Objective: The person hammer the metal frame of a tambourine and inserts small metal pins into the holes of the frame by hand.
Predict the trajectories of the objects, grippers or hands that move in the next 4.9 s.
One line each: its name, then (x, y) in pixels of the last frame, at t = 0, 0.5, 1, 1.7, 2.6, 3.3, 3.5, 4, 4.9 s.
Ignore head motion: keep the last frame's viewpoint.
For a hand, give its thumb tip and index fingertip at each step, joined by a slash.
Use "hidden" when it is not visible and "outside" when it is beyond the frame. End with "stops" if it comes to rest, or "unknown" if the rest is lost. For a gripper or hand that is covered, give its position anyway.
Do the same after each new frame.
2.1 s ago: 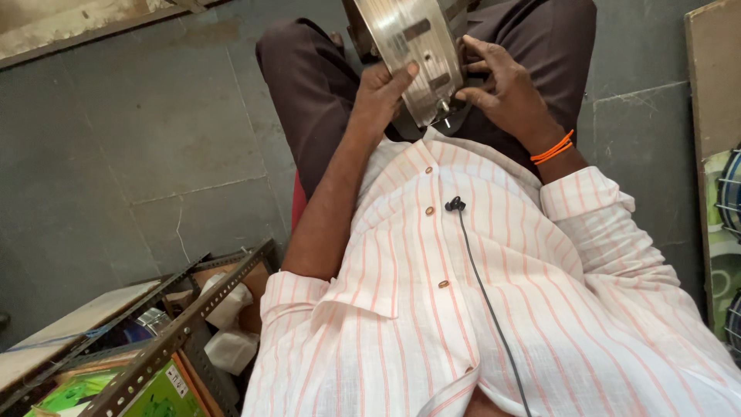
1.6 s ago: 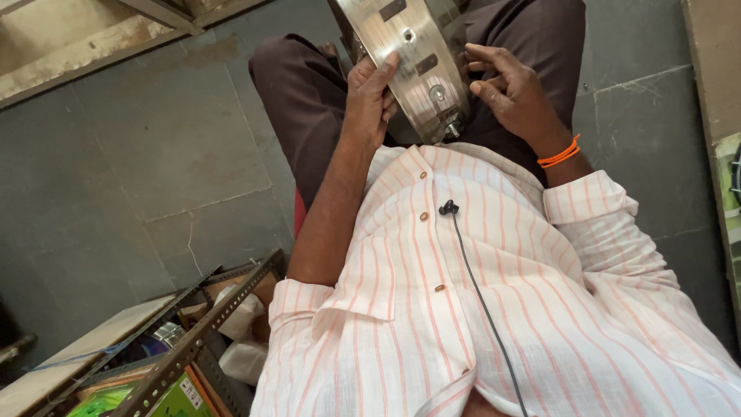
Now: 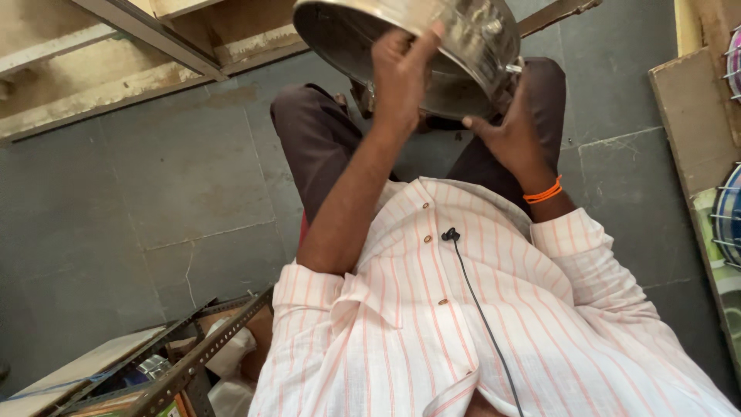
round metal tambourine frame: (415, 41) (439, 20) (483, 19) (482, 14) (413, 14) (379, 18) (375, 21) (355, 16) (376, 35)
left hand: (436, 28)/(436, 52) (536, 107)/(525, 97) (390, 34)/(429, 37) (458, 19)/(463, 15) (363, 0)/(375, 1) outside outside outside (366, 23)/(377, 21)
right hand: (463, 115)/(512, 58) (510, 93)/(497, 89) (495, 94)/(475, 88) (470, 81)/(455, 83) (538, 104)/(555, 60) (450, 143)/(502, 54) (451, 134)/(497, 49) (497, 106)/(501, 70) (472, 142)/(507, 59)

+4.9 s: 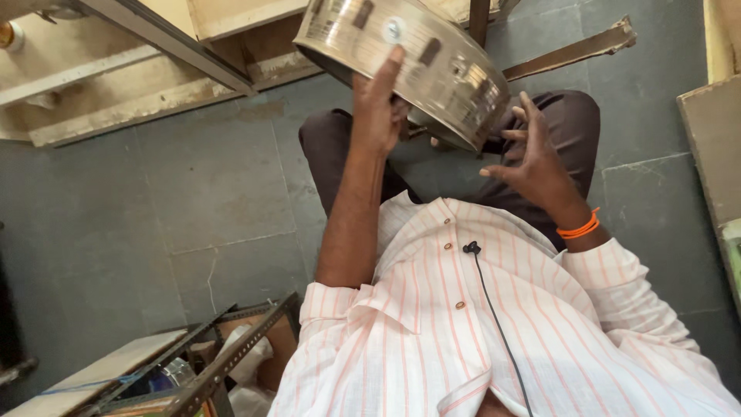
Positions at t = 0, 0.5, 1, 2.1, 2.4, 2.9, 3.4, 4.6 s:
round metal tambourine frame: (403, 67) (440, 84) (440, 86) (441, 122) (439, 117) (440, 114) (437, 110) (445, 115)
left hand: (395, 57)/(404, 54) (480, 126)/(479, 111) (499, 155)/(496, 133) (421, 144)/(411, 124) (422, 118)/(409, 85) (421, 104)/(424, 78) (417, 69)/(421, 77) (429, 99)/(421, 75)
right hand: (486, 171)/(524, 96) (478, 179)/(513, 121) (512, 138)/(522, 121) (463, 157)/(473, 154) (453, 156)/(462, 154) (460, 153)/(468, 150) (468, 142)/(476, 140) (450, 144)/(459, 138)

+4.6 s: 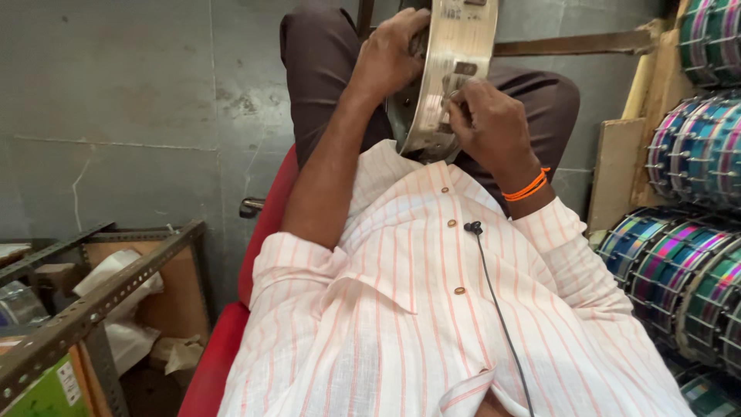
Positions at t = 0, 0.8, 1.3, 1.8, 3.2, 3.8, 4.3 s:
round metal tambourine frame: (449, 67) (443, 24) (454, 13) (469, 5) (473, 6) (465, 26) (453, 20)
right hand: (450, 102)/(463, 98) (462, 62)/(471, 56) (463, 62)/(474, 52) (435, 88)/(524, 4) (456, 69)/outside (466, 64)/outside (468, 54)/outside

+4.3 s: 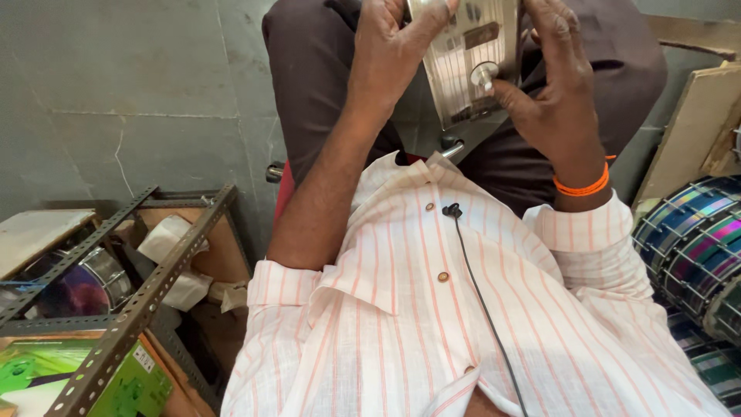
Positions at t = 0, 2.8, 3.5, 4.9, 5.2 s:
round metal tambourine frame: (469, 44) (458, 64) (468, 53) (434, 31) outside
left hand: (450, 4)/(447, 17) (418, 33)/(422, 27) (286, 10)/(293, 25) (433, 50)/(424, 23) (447, 18)/outside
right hand: (486, 84)/(531, 4) (496, 52)/(516, 30) (507, 40)/outside outside outside

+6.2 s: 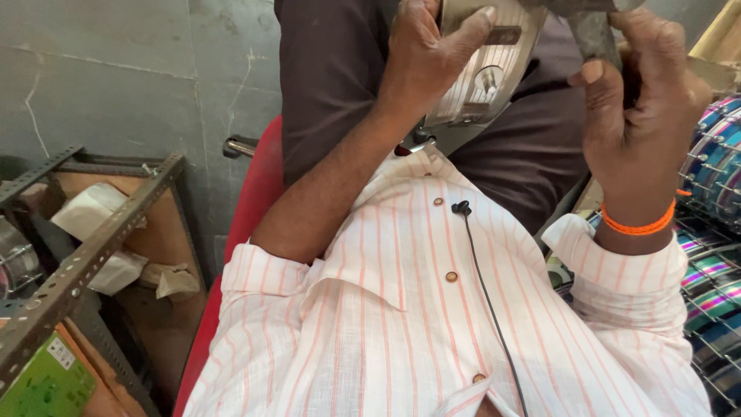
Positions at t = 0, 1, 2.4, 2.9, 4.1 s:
round metal tambourine frame: (486, 49) (491, 44) (488, 42) (491, 41) (492, 33)
ball-peen hammer: (596, 35) (576, 30) (585, 43) (590, 35) (669, 85)
left hand: (486, 12)/(474, 24) (495, 26)/(493, 22) (498, 8)/(484, 46) (500, 10)/(496, 34) (499, 11)/(499, 19)
right hand: (592, 68)/(613, 33) (577, 58)/(598, 28) (588, 85)/(620, 47) (606, 83)/(620, 56) (625, 105)/(657, 72)

